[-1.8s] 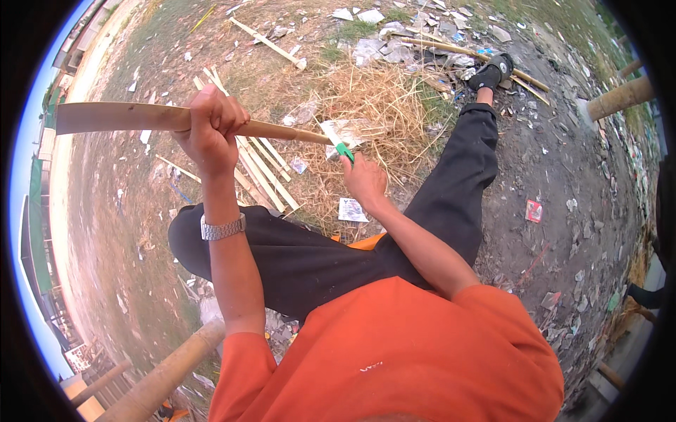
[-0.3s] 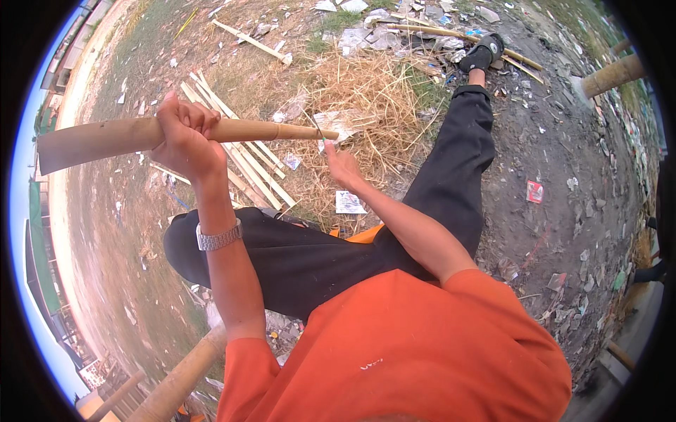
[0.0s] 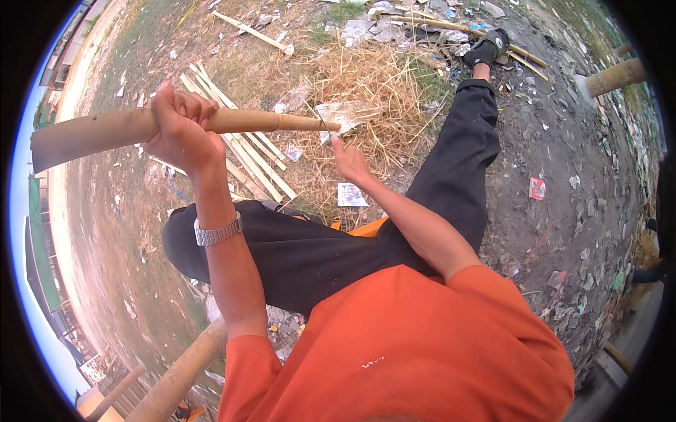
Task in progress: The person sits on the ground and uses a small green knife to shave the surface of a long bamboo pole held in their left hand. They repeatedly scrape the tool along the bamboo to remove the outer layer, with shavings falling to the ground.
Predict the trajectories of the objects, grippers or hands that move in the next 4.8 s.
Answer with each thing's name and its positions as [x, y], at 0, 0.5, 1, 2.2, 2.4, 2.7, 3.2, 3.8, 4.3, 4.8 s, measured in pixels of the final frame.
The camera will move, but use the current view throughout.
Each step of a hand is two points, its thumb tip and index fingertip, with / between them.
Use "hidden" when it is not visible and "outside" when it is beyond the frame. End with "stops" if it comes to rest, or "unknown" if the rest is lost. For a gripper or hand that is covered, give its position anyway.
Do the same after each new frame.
small green-handled knife: [328, 131] [333, 135] [337, 134] [319, 129] [335, 138] [331, 135] [318, 132] [312, 128] [342, 139] [310, 131]
left hand: [168, 82]/[176, 119] [168, 80]/[173, 116] [166, 81]/[171, 116] [170, 88]/[175, 126] [167, 92]/[173, 128] [172, 89]/[178, 124] [171, 84]/[175, 119] [169, 81]/[172, 117] [161, 93]/[164, 128] [167, 94]/[172, 128]
right hand: [334, 138]/[340, 167] [335, 139]/[341, 165] [341, 136]/[347, 158] [322, 135]/[334, 167] [334, 140]/[342, 169] [331, 136]/[340, 170] [326, 137]/[335, 172] [316, 131]/[327, 165] [343, 148]/[353, 170] [317, 135]/[326, 164]

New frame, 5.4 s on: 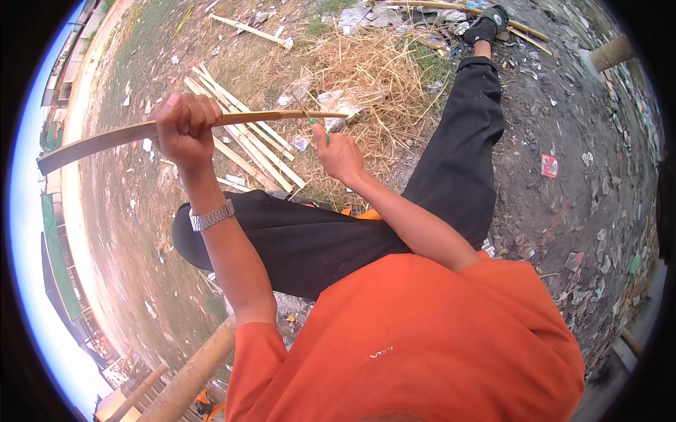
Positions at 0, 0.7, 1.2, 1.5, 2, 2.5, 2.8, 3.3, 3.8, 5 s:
long split bamboo strip: [232, 118] [223, 119] [227, 112] [232, 112] [229, 114] [226, 117] [230, 118] [237, 106] [231, 108] [213, 115]
small green-handled knife: [312, 121] [312, 120] [300, 114] [318, 120] [308, 116] [314, 113] [319, 119] [339, 116] [336, 124] hidden
left hand: [169, 99]/[175, 133] [163, 94]/[171, 125] [167, 84]/[172, 119] [171, 81]/[175, 117] [167, 85]/[173, 119] [164, 89]/[171, 122] [169, 84]/[175, 120] [170, 77]/[175, 111] [165, 84]/[172, 116] [173, 86]/[183, 114]
right hand: [314, 125]/[329, 156] [319, 124]/[331, 157] [307, 118]/[319, 155] [320, 125]/[333, 159] [312, 120]/[324, 153] [321, 120]/[330, 152] [328, 121]/[335, 155] [338, 120]/[344, 145] [339, 127]/[345, 152] unknown

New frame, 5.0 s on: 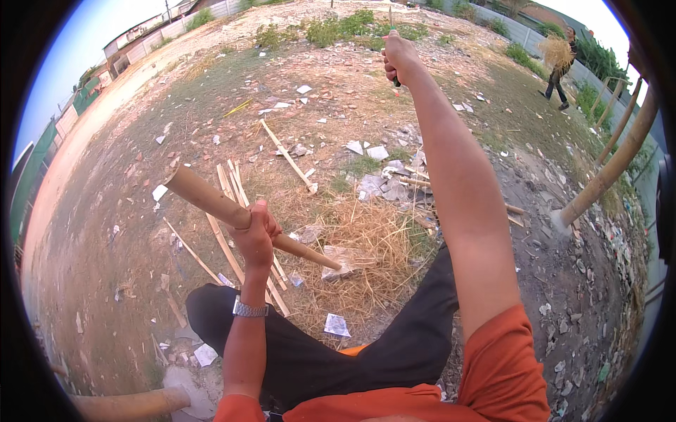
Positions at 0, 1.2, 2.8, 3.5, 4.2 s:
long split bamboo strip: [279, 242] [278, 245] [279, 242] [281, 243] [265, 244]
small green-handled knife: [391, 27] [337, 282] [334, 273] [334, 268] [344, 277]
left hand: [259, 201]/[258, 226] [248, 203]/[248, 225] [240, 201]/[239, 228] [252, 208]/[251, 232] [232, 205]/[230, 230]
right hand: [392, 37]/[386, 52] [340, 284]/[342, 300] [336, 274]/[339, 292] [338, 273]/[335, 289] [347, 281]/[351, 295]

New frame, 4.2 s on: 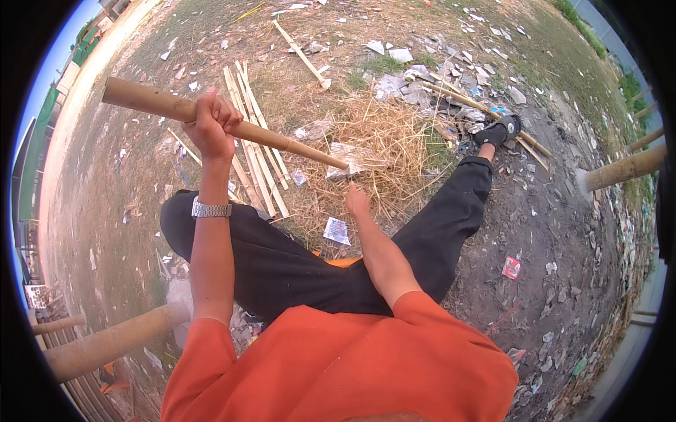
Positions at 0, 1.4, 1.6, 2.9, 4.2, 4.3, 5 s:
small green-handled knife: [351, 179] [349, 177] [336, 167] [348, 174] [352, 196] [343, 175] [340, 175]
left hand: [211, 89]/[208, 118] [218, 87]/[213, 118] [219, 85]/[217, 115] [211, 91]/[209, 119] [225, 98]/[220, 127] stops
right hand: [352, 184]/[356, 201] [350, 181]/[351, 201] [345, 175]/[345, 195] [353, 178]/[358, 194] [353, 191]/[356, 206] [346, 178]/[346, 199] [336, 177]/[336, 200]

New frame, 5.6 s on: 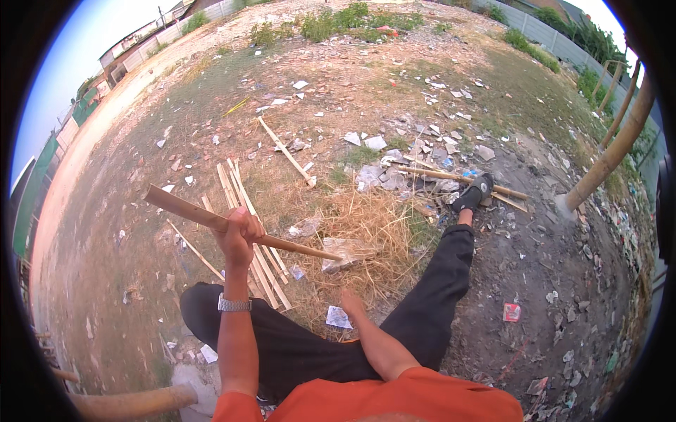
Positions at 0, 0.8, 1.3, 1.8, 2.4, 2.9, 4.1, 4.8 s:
small green-handled knife: [342, 285] [337, 267] [329, 262] [342, 267] [342, 279] [336, 265] [351, 267] [348, 260]
left hand: [240, 210]/[239, 233] [240, 211]/[238, 236] [244, 212]/[243, 237] [236, 211]/[234, 234] [219, 209]/[218, 233] [222, 204]/[221, 228] [222, 208]/[223, 232] [228, 208]/[227, 229]
right hand: [345, 277]/[346, 294] [332, 273]/[334, 290] [332, 267]/[330, 282] [342, 269]/[345, 284] [342, 277]/[344, 293] [338, 268]/[338, 288] [349, 270]/[355, 283] [350, 261]/[355, 268]

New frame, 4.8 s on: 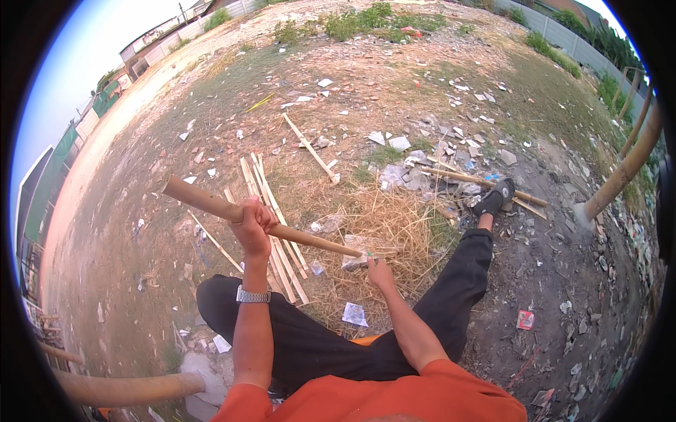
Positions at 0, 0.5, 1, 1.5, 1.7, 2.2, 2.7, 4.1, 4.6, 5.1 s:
small green-handled knife: [369, 256] [336, 254] [340, 257] [334, 256] [341, 260] [342, 260] [337, 255] [342, 262] [356, 253] [347, 261]
right hand: [371, 258]/[375, 266] [341, 257]/[342, 271] [343, 264]/[341, 281] [339, 262]/[338, 277] [342, 263]/[341, 276] [345, 263]/[344, 278] [346, 260]/[345, 278] [344, 267]/[347, 281] [349, 260]/[346, 278] [348, 262]/[346, 285]

